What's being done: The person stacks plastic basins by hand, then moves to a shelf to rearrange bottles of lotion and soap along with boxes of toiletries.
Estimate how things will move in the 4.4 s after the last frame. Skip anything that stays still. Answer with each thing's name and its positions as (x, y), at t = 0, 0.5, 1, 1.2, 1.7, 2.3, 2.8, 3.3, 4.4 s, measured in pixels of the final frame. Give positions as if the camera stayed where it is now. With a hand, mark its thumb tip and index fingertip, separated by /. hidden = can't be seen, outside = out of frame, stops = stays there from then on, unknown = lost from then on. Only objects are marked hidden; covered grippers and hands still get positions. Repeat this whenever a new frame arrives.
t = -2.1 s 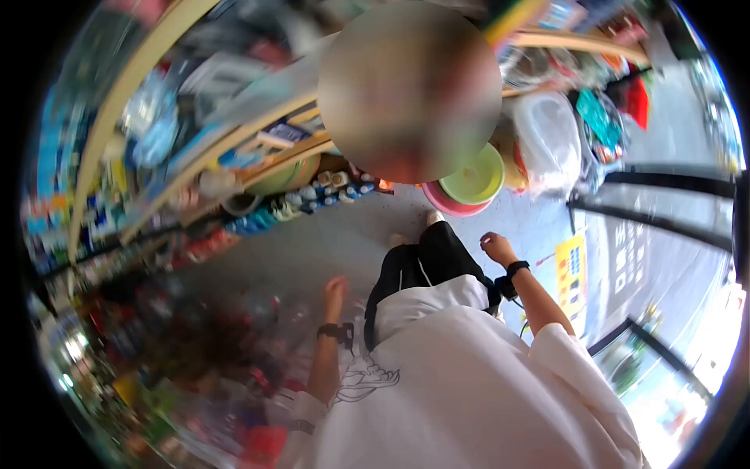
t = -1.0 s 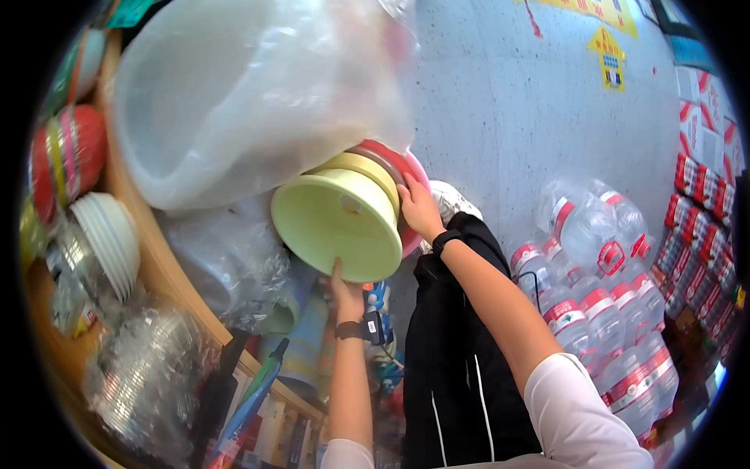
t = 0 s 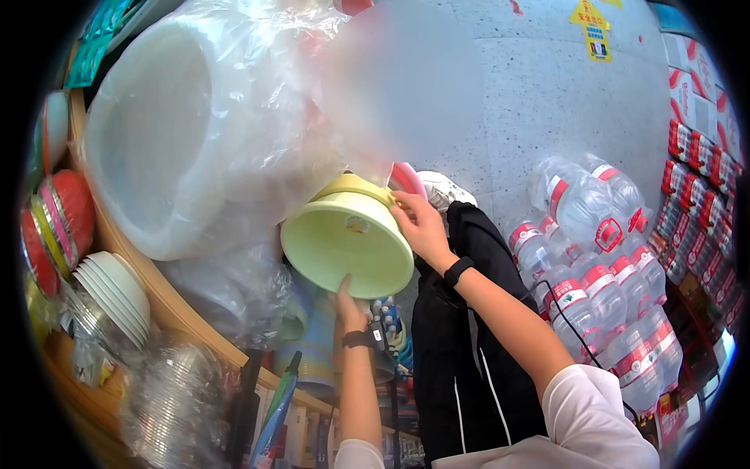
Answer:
light green plastic basin: (347, 245) (345, 249) (320, 294) (323, 304) (339, 314) (323, 331) (332, 270) (336, 186) (335, 231)
yellow plastic basin: (356, 188) (354, 189) (345, 220) (342, 228) (338, 231) (364, 229) (437, 276) (340, 267) (341, 230)
left hand: (347, 272)/(342, 265) (329, 275)/(332, 272) (327, 315)/(333, 306) (331, 323)/(338, 314) (343, 329)/(347, 320) (334, 350)/(337, 338) (338, 296)/(346, 292) (360, 285)/(359, 276) (330, 265)/(319, 262)
right hand: (398, 204)/(397, 191) (390, 206)/(392, 188) (391, 209)/(390, 186) (386, 224)/(392, 207) (380, 229)/(389, 209) (433, 210)/(430, 177) (511, 279)/(513, 246) (391, 252)/(390, 229) (379, 221)/(390, 196)

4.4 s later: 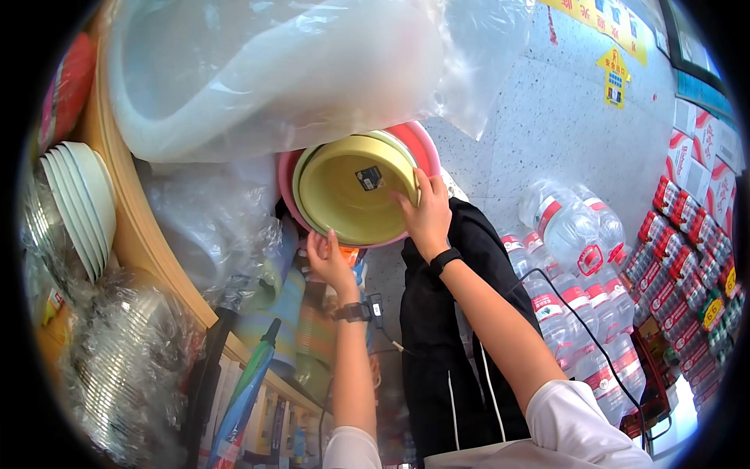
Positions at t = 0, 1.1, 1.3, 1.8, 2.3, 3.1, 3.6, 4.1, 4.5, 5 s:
light green plastic basin: (352, 188) (352, 188) (352, 188) (369, 179) (368, 179) (376, 177) stops
yellow plastic basin: (357, 190) (359, 190) (360, 187) (368, 183) (369, 182) (377, 182) stops
large pink plastic basin: (359, 182) (359, 182) (359, 182) (359, 182) (359, 182) (350, 185) (349, 184) (379, 171) (384, 166) (392, 157)
left hand: (329, 229)/(315, 224) (337, 222)/(304, 210) (336, 220)/(306, 206) (339, 210)/(312, 199) (336, 206)/(307, 196) (342, 241)/(334, 234) (342, 241)/(340, 232) (330, 230)/(331, 227) (327, 225)/(332, 222) (332, 223)/(339, 222)
right hand: (400, 189)/(418, 167) (406, 200)/(415, 155) (411, 198)/(422, 155) (415, 186)/(435, 161) (419, 182)/(437, 155) (437, 181)/(436, 164) (433, 179)/(434, 170) (438, 174)/(421, 177) (437, 172)/(415, 174) (436, 183)/(433, 178)

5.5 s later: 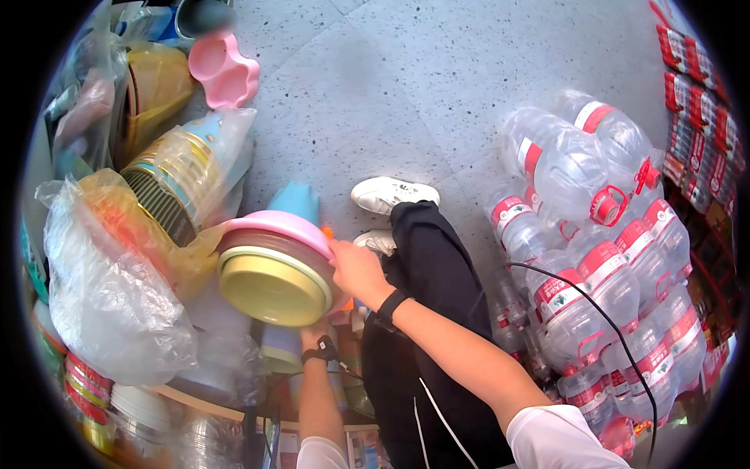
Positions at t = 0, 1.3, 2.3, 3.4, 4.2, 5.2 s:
left hand: (300, 301)/(311, 294) (309, 325)/(316, 318) (383, 437)/(377, 428) (503, 399)/(502, 392) (470, 462)/(465, 458) outside
right hand: (338, 259)/(335, 253) (383, 228)/(382, 214) (347, 405)/(337, 388) (380, 462)/(376, 455) (381, 442)/(379, 436) (391, 439)/(391, 434)

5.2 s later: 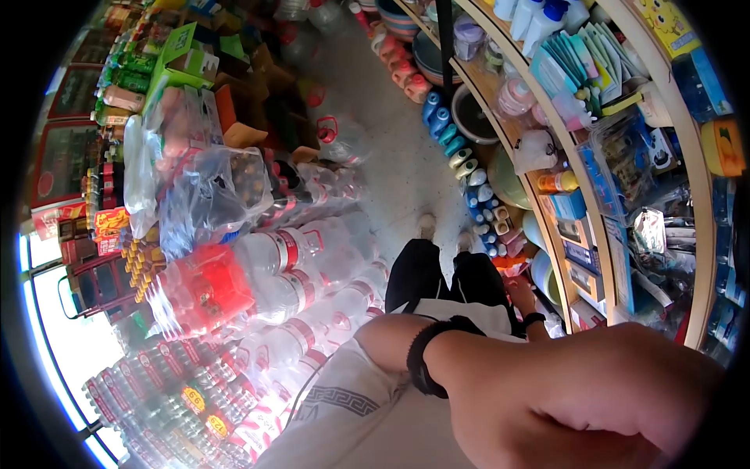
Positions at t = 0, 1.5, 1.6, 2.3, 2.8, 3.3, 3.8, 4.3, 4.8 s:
right hand: (509, 281)/(506, 280) (498, 284)/(496, 283) (497, 285)/(496, 283) (497, 290)/(496, 288) (498, 292)/(497, 292) (502, 261)/(502, 258) (467, 202)/(468, 195) (502, 195)/(503, 191) (500, 186)/(501, 181)

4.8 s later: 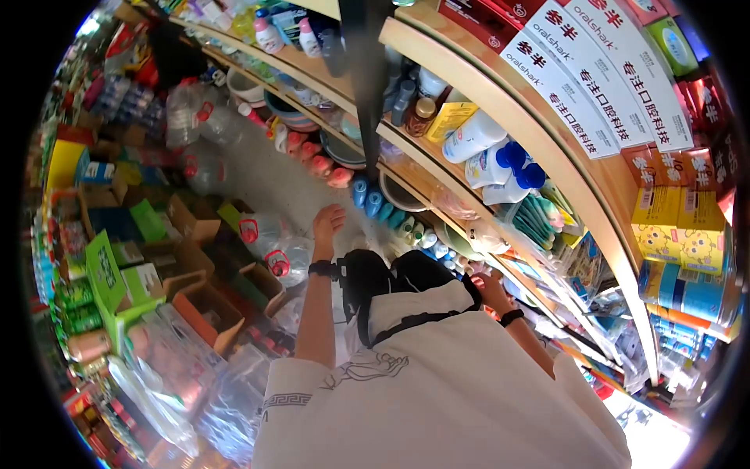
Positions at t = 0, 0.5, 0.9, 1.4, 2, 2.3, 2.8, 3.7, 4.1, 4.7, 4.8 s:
white lotion bottle with white cap: (473, 136) (473, 136) (473, 136) (473, 136) (478, 147) (479, 152) hidden hidden hidden hidden hidden
white lotion bottle with blue cap: (513, 185) (513, 185) (513, 185) (513, 185) (515, 185) (510, 176) (506, 176) (501, 174) (510, 182) stops
left hand: (330, 205)/(338, 203) (312, 173)/(320, 171) (348, 170)/(353, 170) (472, 175)/(478, 162) (501, 158)/(494, 126) (508, 178)/(534, 156) (491, 177)/(538, 155) (500, 177)/(534, 153) (498, 179)/(527, 157) (490, 177)/(526, 154) (491, 181)/(525, 158)
right hand: (472, 283)/(470, 276) (454, 283)/(453, 276) (467, 283)/(471, 276) (480, 295)/(485, 288) (518, 206)/(556, 182) (508, 197)/(541, 168) (497, 183)/(528, 167) (507, 187)/(529, 156) (510, 180)/(525, 158) (521, 196)/(531, 156) (522, 198)/(531, 158)

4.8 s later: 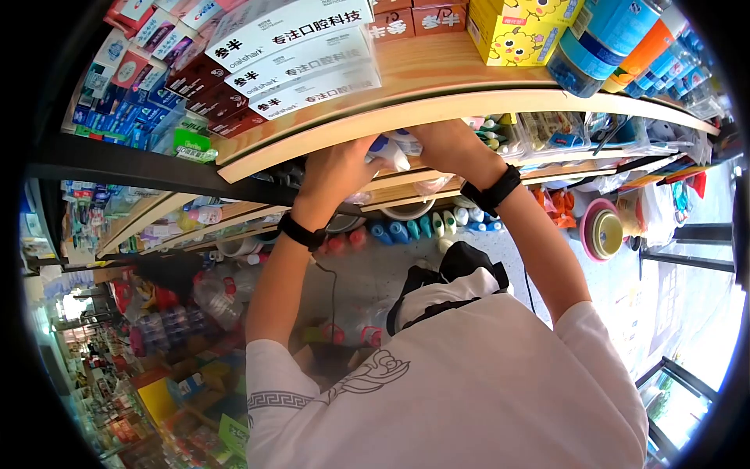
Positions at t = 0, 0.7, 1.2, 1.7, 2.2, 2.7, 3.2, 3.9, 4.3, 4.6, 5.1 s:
white lotion bottle with blue cap: (386, 150) (388, 148) (391, 148) (394, 149) (387, 148) (379, 147) (370, 150) stops
left hand: (389, 161)/(388, 122) (398, 157)/(383, 108) (400, 159)/(384, 110) (396, 160)/(384, 110) (391, 159)/(380, 115) (388, 158)/(371, 114) (356, 148)/(355, 133) (351, 160)/(311, 156) (346, 153)/(307, 150) (349, 152)/(308, 150) (365, 159)/(306, 152)
right hand: (421, 145)/(389, 119) (419, 134)/(408, 115) (427, 141)/(419, 116) (397, 185)/(395, 180) (394, 185)/(392, 171) (385, 178)/(388, 166) (378, 168)/(393, 162) (368, 162)/(383, 141) (366, 164)/(389, 141) (364, 158)/(388, 139) (369, 158)/(385, 132)

